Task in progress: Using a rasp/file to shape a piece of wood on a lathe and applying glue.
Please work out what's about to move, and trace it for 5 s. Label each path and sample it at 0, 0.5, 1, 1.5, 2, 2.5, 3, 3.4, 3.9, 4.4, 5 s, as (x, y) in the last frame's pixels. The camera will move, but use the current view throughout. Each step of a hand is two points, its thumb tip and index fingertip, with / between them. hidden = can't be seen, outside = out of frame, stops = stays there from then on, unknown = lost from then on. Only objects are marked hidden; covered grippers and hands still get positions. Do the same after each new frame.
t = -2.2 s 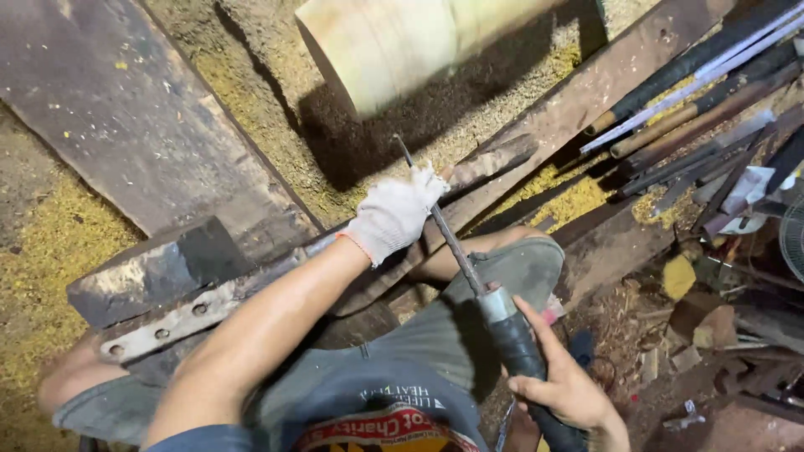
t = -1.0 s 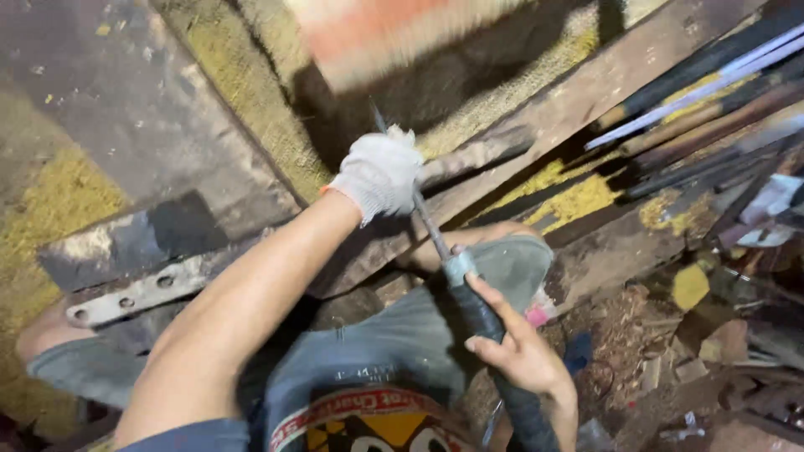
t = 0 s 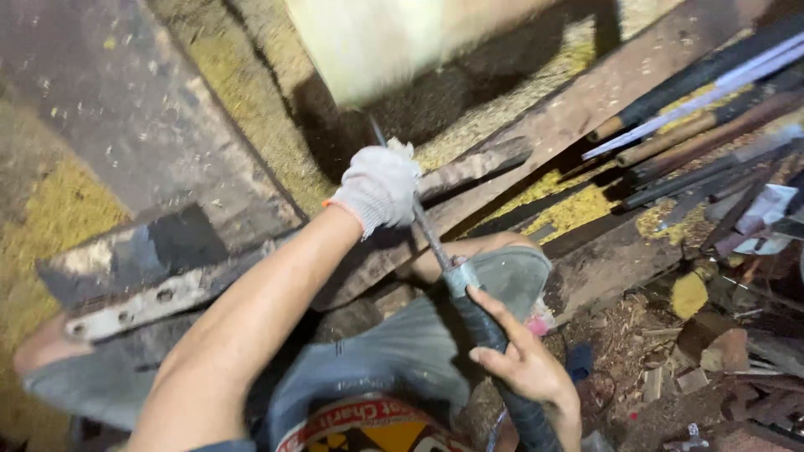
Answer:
long turning chisel with black-wrapped handle: (456, 274) (447, 280) (451, 278) (462, 265) (466, 255) (468, 251) (470, 256) (467, 254) (462, 259) (453, 265) (455, 261)
left hand: (408, 198)/(403, 173) (410, 199)/(407, 181) (409, 199)/(409, 163) (409, 202)/(405, 187) (408, 198)/(403, 183) (406, 185)/(401, 168) (407, 191)/(398, 155) (400, 186)/(395, 147) (410, 185)/(406, 151) (413, 191)/(408, 145) (411, 191)/(409, 161)
right hand: (476, 355)/(475, 290) (461, 358)/(463, 294) (464, 359)/(465, 298) (473, 354)/(471, 295) (484, 343)/(481, 283) (492, 333)/(483, 270) (505, 328)/(494, 268) (492, 336)/(484, 273) (474, 344)/(474, 283) (459, 350)/(466, 289) (455, 350)/(464, 287)

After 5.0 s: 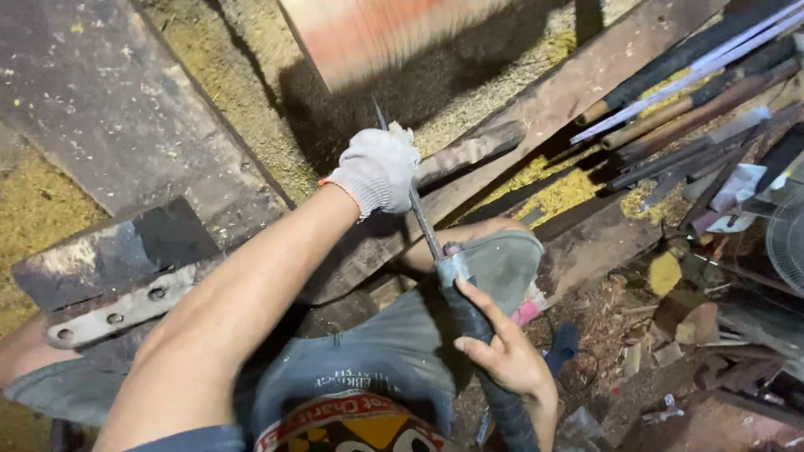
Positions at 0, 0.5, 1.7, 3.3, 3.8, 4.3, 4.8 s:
long turning chisel with black-wrapped handle: (447, 265) (444, 268) (455, 251) (480, 289) (476, 279) (465, 273) (457, 273)
left hand: (396, 202)/(391, 173) (394, 203)/(388, 183) (386, 198)/(380, 169) (335, 90)/(320, 73) (421, 176)/(411, 170) (406, 174)/(403, 169) (412, 175)/(410, 168)
right hand: (457, 351)/(458, 289) (462, 350)/(458, 288) (489, 330)/(474, 271) (524, 371)/(511, 304) (517, 373)/(503, 283) (510, 355)/(483, 294) (494, 365)/(472, 306)

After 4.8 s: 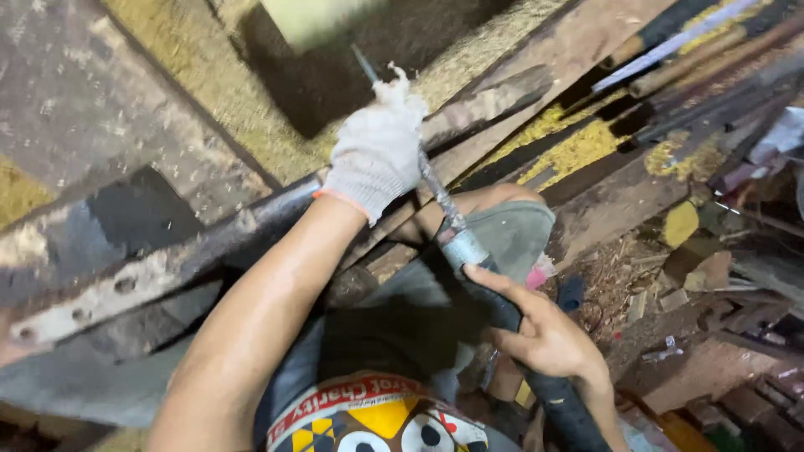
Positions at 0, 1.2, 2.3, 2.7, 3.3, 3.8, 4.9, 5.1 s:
left hand: (414, 127)/(412, 118) (407, 128)/(405, 119) (412, 123)/(404, 115) (411, 127)/(406, 109) (414, 115)/(405, 107) (412, 119)/(408, 109) (414, 109)/(405, 105) (416, 113)/(409, 108)
right hand: (495, 340)/(475, 276) (495, 332)/(472, 272) (479, 338)/(460, 279) (464, 343)/(450, 284) (472, 336)/(454, 278) (491, 330)/(467, 277) (489, 329)/(465, 274) (483, 330)/(462, 276)

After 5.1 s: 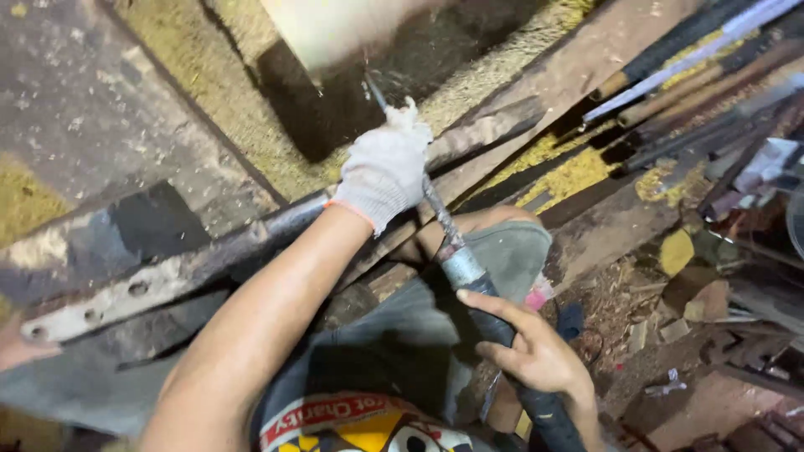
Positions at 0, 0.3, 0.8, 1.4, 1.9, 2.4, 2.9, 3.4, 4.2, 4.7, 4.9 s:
long turning chisel with black-wrapped handle: (459, 257) (453, 260) (448, 258) (457, 251) (467, 240) (476, 231) (482, 226) (476, 230) (457, 240) (450, 249) (452, 251)
left hand: (425, 134)/(418, 129) (428, 141)/(425, 129) (428, 131)/(421, 125) (423, 128)/(420, 115) (419, 137)/(416, 123) (417, 142)/(414, 130) (413, 145)/(413, 128) (422, 129)/(413, 116) (425, 124)/(422, 105) (430, 121)/(429, 104) (432, 126)/(428, 109)
right hand: (485, 348)/(466, 293) (475, 349)/(459, 295) (461, 351)/(453, 296) (478, 344)/(464, 288) (497, 332)/(477, 280) (513, 320)/(486, 268) (521, 315)/(494, 268) (506, 321)/(482, 268) (475, 336)/(465, 282) (467, 343)/(458, 288) (460, 345)/(455, 289)

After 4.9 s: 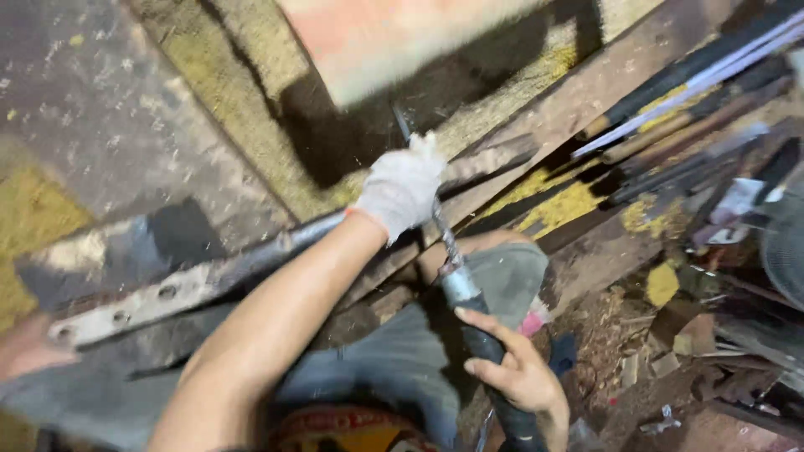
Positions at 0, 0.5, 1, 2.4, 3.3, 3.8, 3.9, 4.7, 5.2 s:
long turning chisel with black-wrapped handle: (457, 276) (470, 273) (481, 267) (473, 266) (474, 275) (480, 265) (475, 271) stops
right hand: (471, 366)/(463, 312) (489, 364)/(473, 309) (509, 356)/(487, 308) (492, 356)/(476, 308) (503, 359)/(483, 313) (513, 352)/(488, 305) (515, 352)/(489, 307) (512, 355)/(488, 310) (498, 358)/(481, 311)

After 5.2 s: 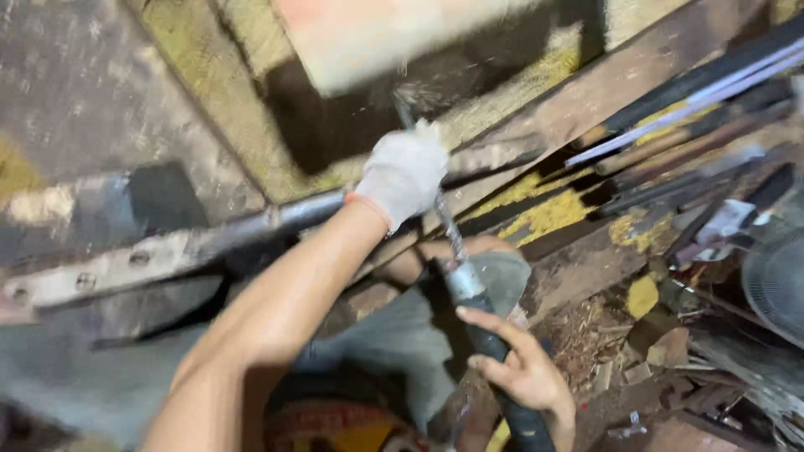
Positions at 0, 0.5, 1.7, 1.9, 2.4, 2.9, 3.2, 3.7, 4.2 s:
long turning chisel with black-wrapped handle: (462, 272) (459, 269) (461, 271) (468, 262) (469, 253) (464, 249) (451, 250) (440, 257) (436, 260)
left hand: (431, 153)/(424, 134) (433, 152)/(423, 142) (435, 150)/(429, 134) (433, 142)/(418, 132) (430, 142)/(420, 127) (429, 140)/(425, 127) (425, 145)/(423, 134) (431, 126)/(418, 124) (416, 149)/(411, 127)
right hand: (476, 362)/(465, 312) (464, 362)/(456, 312) (480, 357)/(463, 308) (488, 349)/(473, 302) (488, 349)/(471, 296) (470, 343)/(458, 293) (456, 345)/(447, 296) (436, 351)/(432, 302) (437, 351)/(432, 301)

